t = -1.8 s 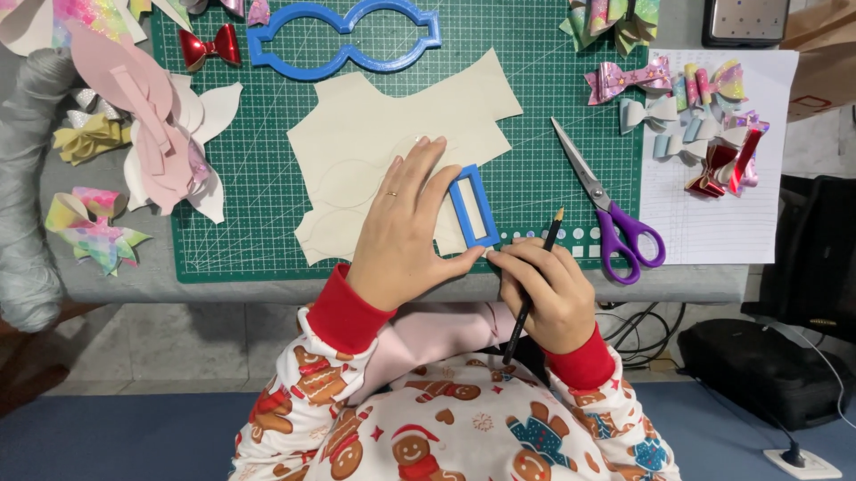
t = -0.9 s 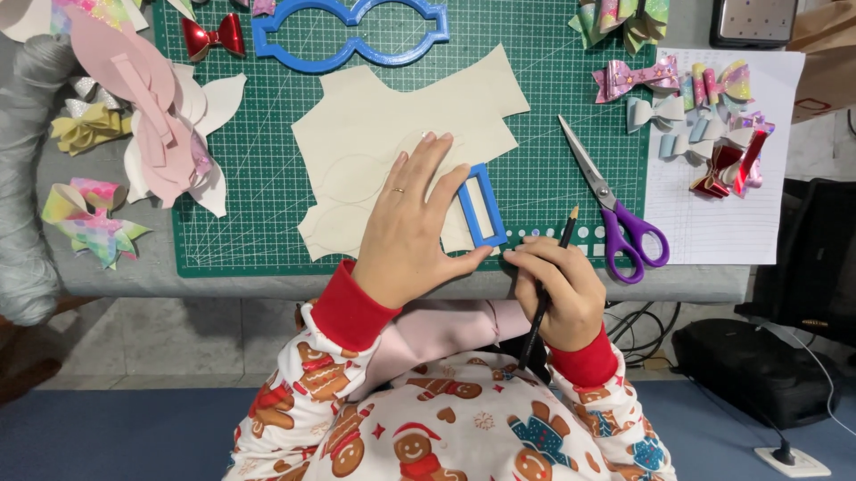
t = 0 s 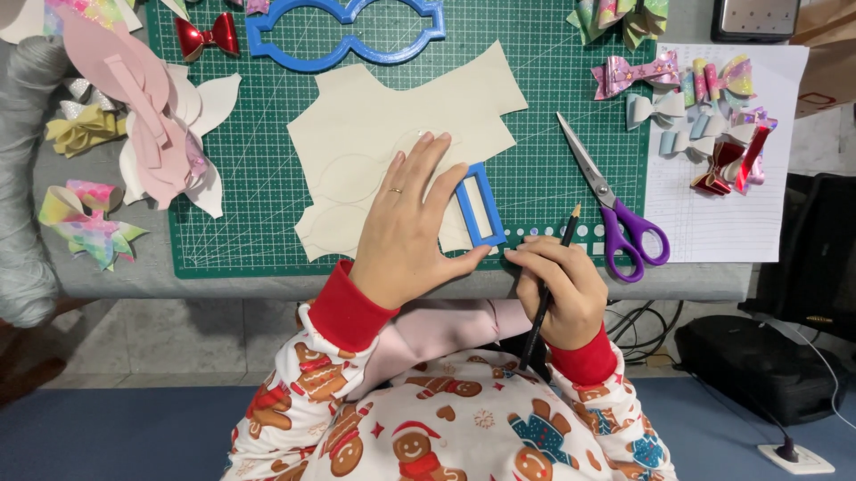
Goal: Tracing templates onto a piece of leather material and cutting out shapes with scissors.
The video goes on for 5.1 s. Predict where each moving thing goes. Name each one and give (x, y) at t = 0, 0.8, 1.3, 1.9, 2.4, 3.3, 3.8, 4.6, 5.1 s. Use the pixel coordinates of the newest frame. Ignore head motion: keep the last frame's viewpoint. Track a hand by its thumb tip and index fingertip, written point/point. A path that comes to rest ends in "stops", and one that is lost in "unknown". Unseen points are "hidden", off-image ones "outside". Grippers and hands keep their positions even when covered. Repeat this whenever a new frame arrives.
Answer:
small blue rectangular template: (479, 206) (478, 205) (479, 210) (478, 208) (480, 210) (484, 259) (471, 321) (557, 224) (461, 202)
black pencil: (550, 287) (579, 295) (572, 204) (568, 215) (561, 243) (556, 315) (526, 372) (616, 279) (522, 214)
cream leather piece with traced outlines: (397, 155) (397, 155) (397, 155) (397, 155) (397, 155) (397, 155) (397, 155) (387, 180) (387, 178)
left hand: (485, 245)/(467, 165) (486, 244)/(467, 164) (485, 251)/(468, 167) (483, 249)/(467, 166) (486, 248)/(464, 167) (499, 295)/(469, 206) (469, 350)/(455, 283) (440, 303)/(410, 248) (460, 231)/(437, 172)
right hand: (520, 265)/(514, 253) (583, 286)/(548, 246) (497, 182)/(522, 179) (493, 202)/(510, 200) (506, 238)/(518, 231) (553, 245)/(541, 226) (481, 346)/(483, 314) (587, 221)/(588, 207) (483, 191)/(476, 172)

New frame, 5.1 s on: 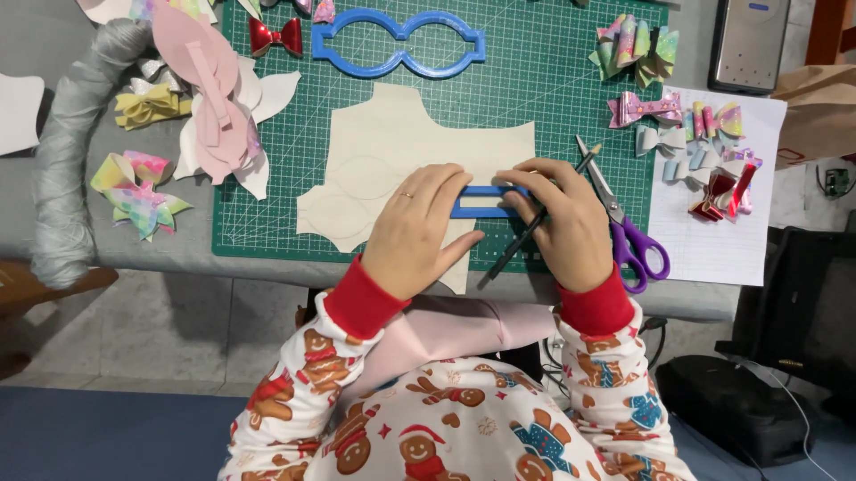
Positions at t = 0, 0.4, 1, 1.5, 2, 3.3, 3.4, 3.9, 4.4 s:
black pencil: (542, 215) (556, 223) (554, 216) (551, 217) (556, 216) (599, 215) (630, 245) (609, 221) (541, 219)
left hand: (482, 229)/(468, 173) (481, 232)/(465, 171) (479, 229)/(465, 173) (480, 229)/(466, 176) (471, 214)/(468, 179) (484, 211)/(475, 185) (482, 211)/(474, 187) (482, 213)/(473, 192) (477, 216)/(470, 192)
right hand: (508, 192)/(503, 175) (513, 222)/(513, 190) (512, 213)/(511, 180) (508, 212)/(506, 181) (512, 212)/(511, 181) (553, 208)/(539, 178) (627, 236)/(571, 193) (540, 195)/(562, 204) (478, 203)/(501, 207)

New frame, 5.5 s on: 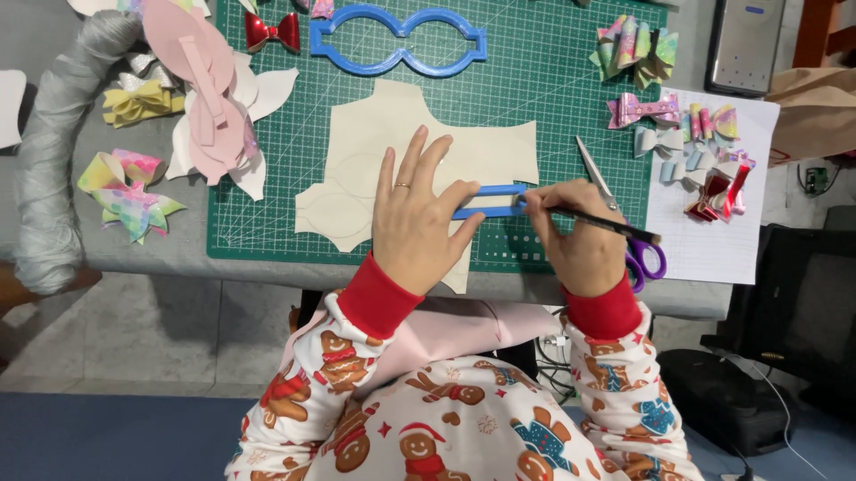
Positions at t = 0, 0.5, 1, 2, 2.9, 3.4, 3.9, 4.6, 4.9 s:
small blue rectangular template: (491, 202) (497, 199) (497, 199) (496, 199) (527, 183) (570, 172) (541, 184) (491, 210) (493, 208)
black pencil: (588, 219) (659, 223) (675, 217) (575, 278) (568, 241) (594, 246) (584, 242) (547, 245) (548, 242)
left hand: (481, 212)/(473, 190) (483, 214)/(477, 187) (483, 212)/(478, 183) (405, 219)/(392, 185) (467, 285)/(468, 245) (485, 262)/(491, 220) (454, 262)/(455, 223) (475, 220)/(470, 183) (476, 218)/(473, 184)
right hand: (533, 194)/(550, 202) (669, 231)/(651, 230) (685, 232)/(674, 233) (547, 225)/(530, 206) (534, 201)/(549, 168) (576, 199)/(586, 162) (550, 202)/(566, 166) (503, 219)/(511, 187) (503, 218)/(513, 185)

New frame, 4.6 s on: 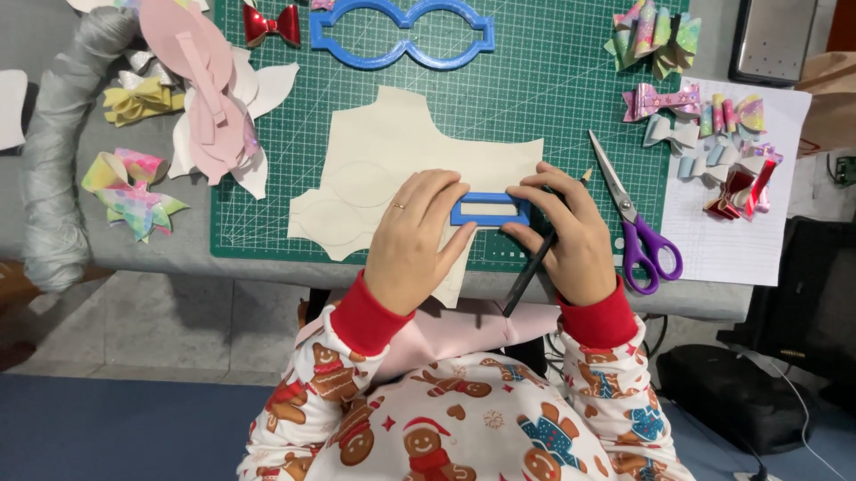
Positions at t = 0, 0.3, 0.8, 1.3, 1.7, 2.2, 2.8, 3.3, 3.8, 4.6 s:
small blue rectangular template: (490, 210) (491, 207) (563, 175) (525, 184) (502, 191) (551, 167) (554, 171) (583, 165) (582, 165) (520, 122)
black pencil: (546, 246) (548, 243) (600, 244) (573, 234) (555, 229) (590, 231) (589, 240) (599, 244) (601, 243) (575, 206)
cream leather piece with traced outlines: (411, 187) (411, 187) (411, 187) (411, 187) (411, 187) (411, 187) (411, 187) (411, 187) (411, 187) (448, 208)
left hand: (473, 219)/(468, 182) (474, 217)/(470, 183) (479, 221)/(458, 156) (481, 222)/(453, 153) (479, 224)/(457, 156) (431, 228)/(380, 163) (330, 244)/(290, 217) (331, 244)/(296, 215) (337, 243)/(304, 213) (423, 274)/(390, 226)
right hand: (502, 219)/(511, 186) (501, 218)/(512, 184) (570, 195)/(595, 163) (535, 199)/(551, 163) (514, 200)/(523, 168) (556, 189)/(579, 151) (561, 194)/(581, 158) (590, 195)/(605, 155) (588, 194)/(605, 154) (536, 146)/(557, 100)

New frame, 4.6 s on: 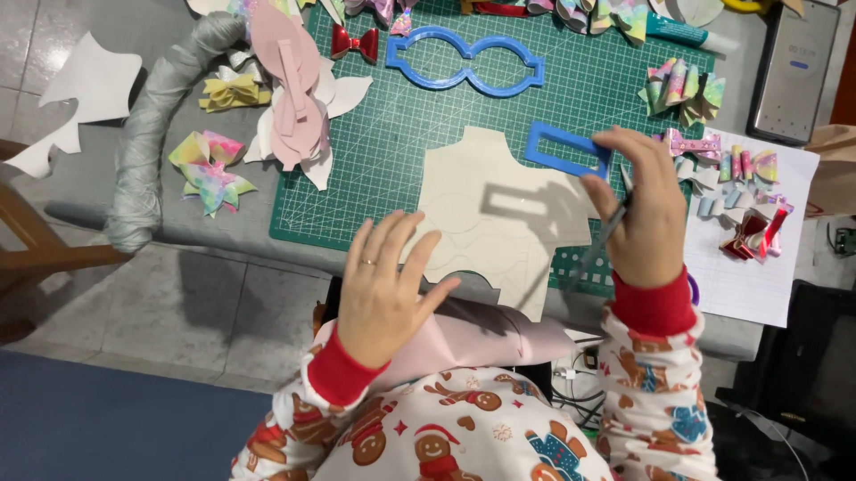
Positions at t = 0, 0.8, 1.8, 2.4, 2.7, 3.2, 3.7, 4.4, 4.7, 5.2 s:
small blue rectangular template: (568, 151) (480, 139) (463, 153) (531, 106) (532, 132) (461, 191) stops
black pencil: (609, 227) (533, 172) (521, 175) (582, 158) (592, 188) (513, 224) stops
left hand: (464, 277)/(440, 230) (464, 236)/(454, 193) (461, 233)/(455, 192) (431, 222)/(408, 194) (425, 225)/(401, 182) (465, 221)/(458, 154) (463, 217)/(458, 161) (458, 200)/(456, 164) (457, 201)/(456, 165) (460, 208)/(457, 162)
right hand: (579, 172)/(599, 137) (491, 153)/(501, 119) (476, 162)/(481, 129) (541, 127)/(556, 94) (544, 156)/(561, 120) (470, 209)/(481, 174) (476, 203)/(481, 172) stops

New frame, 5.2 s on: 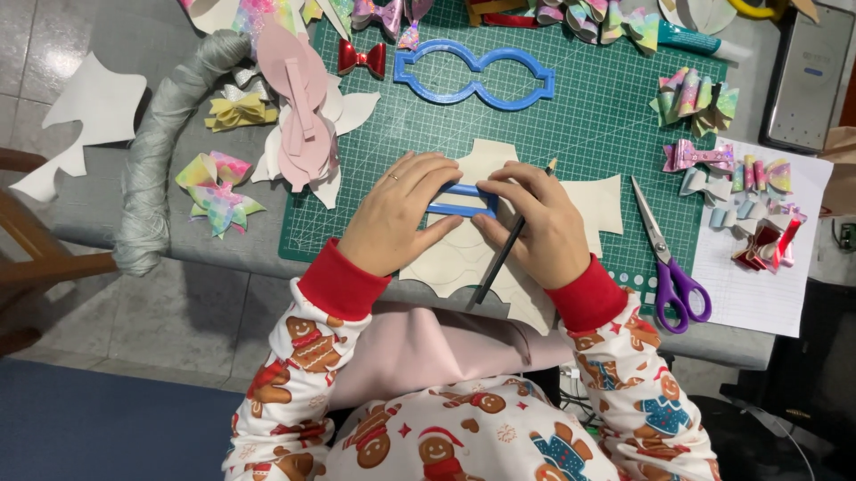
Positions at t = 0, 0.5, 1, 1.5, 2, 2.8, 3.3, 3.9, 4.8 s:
black pencil: (515, 232) (514, 232) (519, 233) (598, 187) (560, 219) (517, 210) (553, 209) (529, 222) (529, 216)
left hand: (464, 218)/(460, 171) (461, 214)/(460, 173) (462, 214)/(463, 184) (463, 210)/(457, 187) (463, 213)/(457, 189) (457, 215)/(455, 188) (460, 215)/(455, 189) (463, 214)/(458, 188) (466, 214)/(451, 171)
right hand: (476, 212)/(480, 182) (475, 213)/(480, 183) (474, 216)/(482, 181) (533, 190)/(552, 185) (504, 199)/(526, 204) (453, 210)/(472, 205) (500, 208)/(512, 204) (482, 219)/(492, 187) (487, 208)/(493, 179)

